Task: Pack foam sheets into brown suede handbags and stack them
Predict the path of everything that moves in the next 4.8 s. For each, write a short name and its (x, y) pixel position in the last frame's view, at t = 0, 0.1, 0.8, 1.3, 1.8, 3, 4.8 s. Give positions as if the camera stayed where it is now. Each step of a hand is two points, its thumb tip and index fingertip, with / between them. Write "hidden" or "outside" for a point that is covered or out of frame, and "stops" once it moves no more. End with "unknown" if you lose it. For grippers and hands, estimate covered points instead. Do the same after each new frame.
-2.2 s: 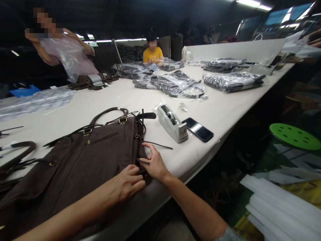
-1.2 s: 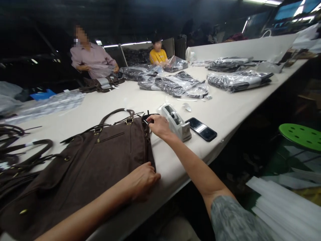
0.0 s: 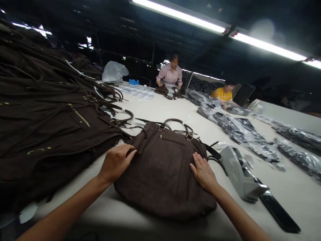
brown suede handbag: (165, 171) (166, 175) (156, 182) (154, 177) (150, 186) (155, 175) (162, 183)
left hand: (133, 151)/(132, 151) (132, 153)/(130, 154) (115, 164)/(118, 167) (118, 170)/(117, 173) (111, 173)/(111, 177) (109, 176)/(109, 176) (117, 177)/(117, 162)
right hand: (192, 166)/(193, 155) (194, 166)/(194, 156) (137, 144)/(140, 143) (144, 135)/(143, 134) (138, 129)/(138, 133) (123, 131)/(127, 131) (123, 151)/(119, 146)

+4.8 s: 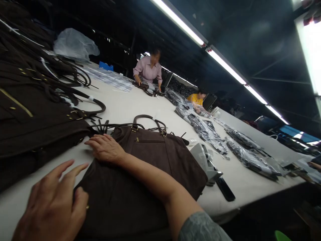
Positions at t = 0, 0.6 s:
left hand: (87, 183)/(87, 165) (89, 178)/(98, 166)
right hand: (93, 151)/(86, 145) (124, 133)/(116, 136)

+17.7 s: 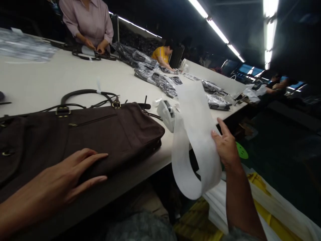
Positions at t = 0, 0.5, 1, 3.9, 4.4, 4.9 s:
brown suede handbag: (75, 144) (62, 142) (61, 147) hidden (81, 134) (78, 127)
white foam sheet: (198, 137) (161, 147) (167, 162) hidden hidden (105, 185)
left hand: (97, 177)/(103, 157) (99, 160)/(96, 156) (57, 179)/(81, 174) unknown
right hand: (211, 130)/(216, 119) (129, 156)/(133, 135) (141, 139)/(140, 143) unknown

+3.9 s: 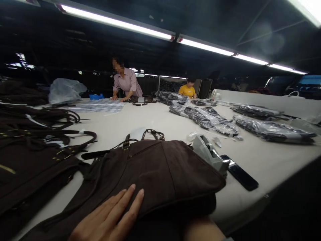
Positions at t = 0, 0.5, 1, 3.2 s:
brown suede handbag: hidden (131, 175) (130, 166) (117, 178)
white foam sheet: hidden hidden outside (130, 119)

